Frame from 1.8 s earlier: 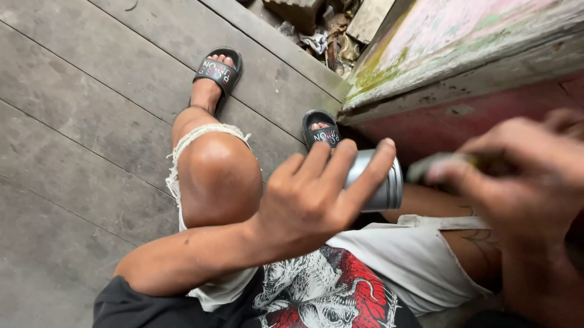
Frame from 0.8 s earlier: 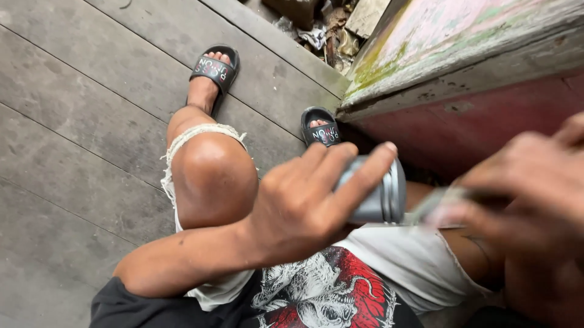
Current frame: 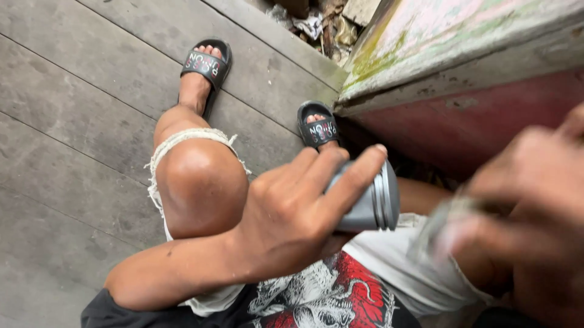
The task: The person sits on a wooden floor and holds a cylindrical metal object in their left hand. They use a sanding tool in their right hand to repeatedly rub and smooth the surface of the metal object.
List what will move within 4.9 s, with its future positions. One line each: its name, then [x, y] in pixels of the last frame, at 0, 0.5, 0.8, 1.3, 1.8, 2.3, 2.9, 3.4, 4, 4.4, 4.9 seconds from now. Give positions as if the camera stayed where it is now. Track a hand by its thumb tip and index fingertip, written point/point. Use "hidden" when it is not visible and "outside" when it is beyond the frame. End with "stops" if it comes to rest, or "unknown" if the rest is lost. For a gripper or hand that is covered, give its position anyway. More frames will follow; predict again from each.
silver metal piston: [366, 197] [368, 190] [370, 198] [368, 198] [365, 198] [365, 198] [364, 208] [365, 210] [359, 202] [363, 203] [365, 202]
yellow-handled sanding tool: [465, 209] [454, 220] [431, 237] [449, 210] [468, 194] [474, 168] [456, 253] [469, 256] [476, 161] [470, 218] [462, 216]
left hand: [385, 223]/[382, 148] [379, 209]/[378, 141] [376, 216]/[378, 144] [372, 225]/[379, 149] [378, 238]/[379, 154] [375, 234]/[379, 152] [378, 246]/[379, 157] [385, 249]/[389, 167] [387, 251]/[385, 174] [387, 250]/[366, 173] [388, 231]/[381, 190]
right hand: [415, 223]/[455, 192] [425, 230]/[455, 217] [408, 257]/[438, 216] [405, 239]/[446, 199] [424, 242]/[445, 220] [445, 230]/[436, 221] [436, 257]/[457, 235] [454, 256]/[455, 252] [444, 206]/[443, 215] [454, 231]/[462, 217] [438, 233]/[460, 208]

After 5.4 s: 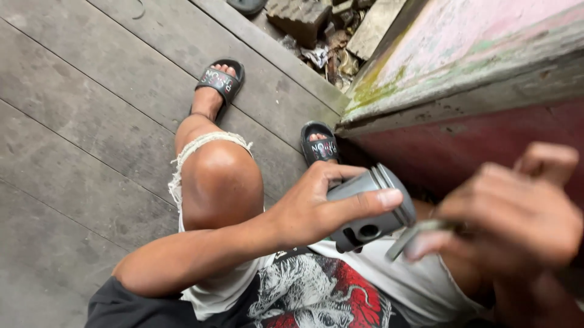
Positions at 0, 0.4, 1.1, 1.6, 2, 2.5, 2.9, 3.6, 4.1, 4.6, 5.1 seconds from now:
yellow-handled sanding tool: [443, 224] [464, 225] [457, 241] [444, 248] [473, 202] [471, 203] [456, 204] [449, 235] [457, 209] [463, 188] [463, 195]
left hand: [395, 190]/[370, 216] [392, 195]/[375, 221] [405, 227]/[379, 230] [403, 222]/[378, 222] [406, 225]/[392, 212] [400, 214]/[390, 195] [400, 219]/[386, 183] [406, 234]/[390, 195] [400, 227]/[389, 180] [394, 231]/[386, 174] [388, 220]/[385, 165]
right hand: [408, 254]/[441, 216] [450, 234]/[474, 217] [416, 254]/[448, 218] [428, 265]/[444, 226] [421, 218]/[464, 200] [421, 213]/[458, 199] [414, 231]/[447, 209] [413, 252]/[443, 223] [422, 239]/[444, 213] [436, 229]/[442, 224] [426, 233]/[437, 218]

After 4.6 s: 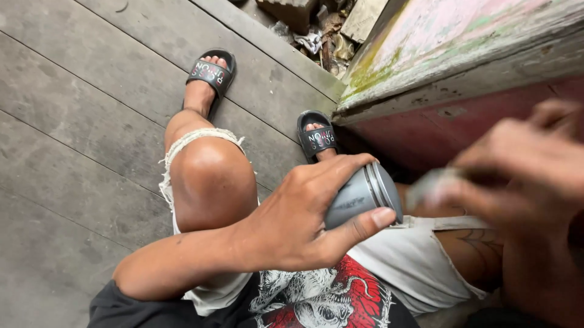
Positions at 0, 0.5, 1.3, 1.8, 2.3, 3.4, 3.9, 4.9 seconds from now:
silver metal piston: [362, 197] [362, 192] [373, 203] [377, 204] [376, 201] [359, 197] [362, 190] [356, 189]
yellow-handled sanding tool: [460, 175] [460, 182] [475, 177] [465, 180] [455, 197] [426, 223] [422, 210] [444, 188]
left hand: [386, 225]/[377, 165] [381, 213]/[376, 156] [389, 244]/[400, 161] [385, 233]/[405, 167] [383, 231]/[403, 165] [381, 223]/[372, 157] [367, 216]/[365, 146] [375, 209]/[358, 144]
right hand: [434, 218]/[441, 212] [423, 223]/[435, 207] [447, 192]/[457, 182] [420, 188]/[453, 184] [409, 205]/[448, 192] [383, 242]/[428, 215] [378, 216]/[423, 203] [393, 193]/[444, 186]

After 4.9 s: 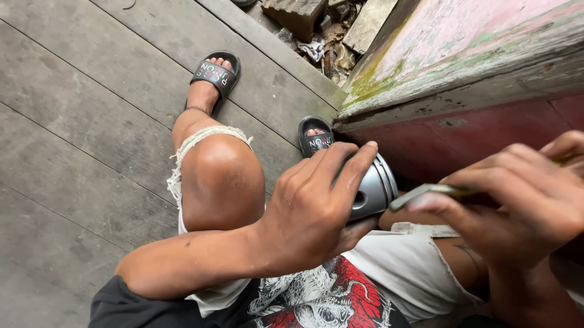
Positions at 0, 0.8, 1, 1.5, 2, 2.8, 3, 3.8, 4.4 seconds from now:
silver metal piston: [365, 189] [360, 145] [347, 131] [386, 98] [363, 86] [376, 136] [375, 136] [377, 165] [377, 162]
yellow-handled sanding tool: [452, 190] [450, 201] [439, 205] [434, 165] [446, 147] [433, 144] [430, 140] [438, 163] [427, 167]
left hand: [382, 209]/[370, 143] [348, 118]/[362, 99] [335, 103]/[364, 118] [396, 70]/[375, 65] [410, 89]/[374, 53] [387, 170]/[374, 101] [385, 168]/[363, 94] [384, 199]/[372, 126] [382, 194]/[376, 120]
right hand: [401, 193]/[451, 188] [466, 203]/[439, 153] [436, 221]/[427, 174] [436, 183]/[449, 153] [447, 164]/[439, 134] [422, 150]/[427, 153] [415, 148]/[425, 147] [409, 176]/[434, 159] [395, 189]/[415, 167]

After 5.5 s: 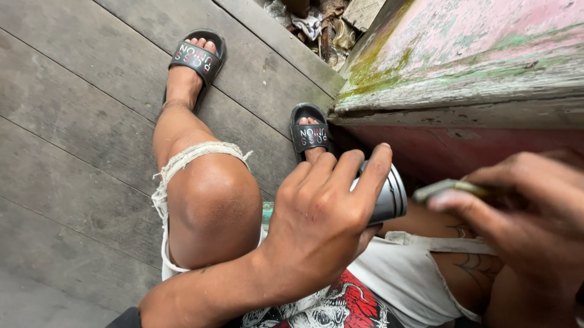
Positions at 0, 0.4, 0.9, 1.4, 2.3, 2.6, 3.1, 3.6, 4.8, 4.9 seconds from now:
yellow-handled sanding tool: [471, 189] [445, 217] [458, 200] [469, 188] [459, 194] [467, 184] [457, 203] [452, 211] [467, 202] [437, 230]
left hand: [371, 220]/[384, 148] [381, 230]/[384, 151] [367, 221]/[382, 148] [355, 203]/[385, 150] [365, 180]/[387, 153] [361, 176]/[382, 157] [358, 179]/[379, 158] [357, 194]/[377, 153] [365, 171]/[383, 152] [368, 174]/[387, 153]
right hand: [419, 216]/[456, 195] [401, 237]/[444, 217] [417, 227]/[444, 207] [423, 213]/[448, 197] [417, 215]/[446, 200] [415, 197]/[451, 190] [414, 202]/[455, 191] [412, 211]/[444, 200] [412, 209]/[445, 201] [402, 228]/[433, 218]

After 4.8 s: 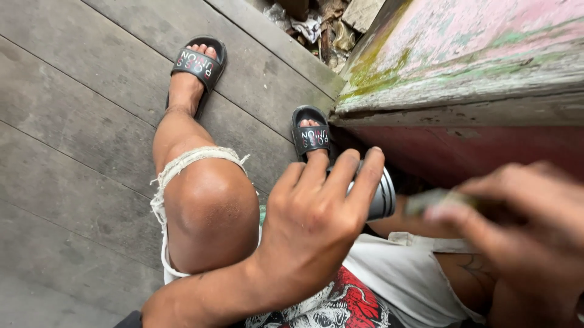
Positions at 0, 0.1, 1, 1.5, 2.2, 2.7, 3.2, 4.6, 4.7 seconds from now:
silver metal piston: [368, 193] [376, 198] [371, 195] [372, 201] [375, 212] [364, 208] [368, 213] [375, 219] [374, 215]
yellow-handled sanding tool: [464, 200] [434, 228] [460, 199] [447, 220] [451, 243] [434, 251] [432, 241] [437, 240] [467, 192]
left hand: [359, 170]/[377, 151] [362, 174]/[380, 153] [363, 178]/[382, 152] [367, 177]/[384, 153] [361, 181]/[388, 163] [353, 177]/[373, 158] [357, 181]/[382, 163] [379, 197]/[392, 178] [378, 193]/[390, 175]
right hand: [408, 208]/[442, 200] [399, 227]/[430, 217] [404, 208]/[438, 202] [415, 221]/[451, 210] [430, 248]/[441, 223] [420, 260]/[423, 245] [405, 243]/[436, 221] [408, 242]/[436, 227] [429, 207]/[446, 199]

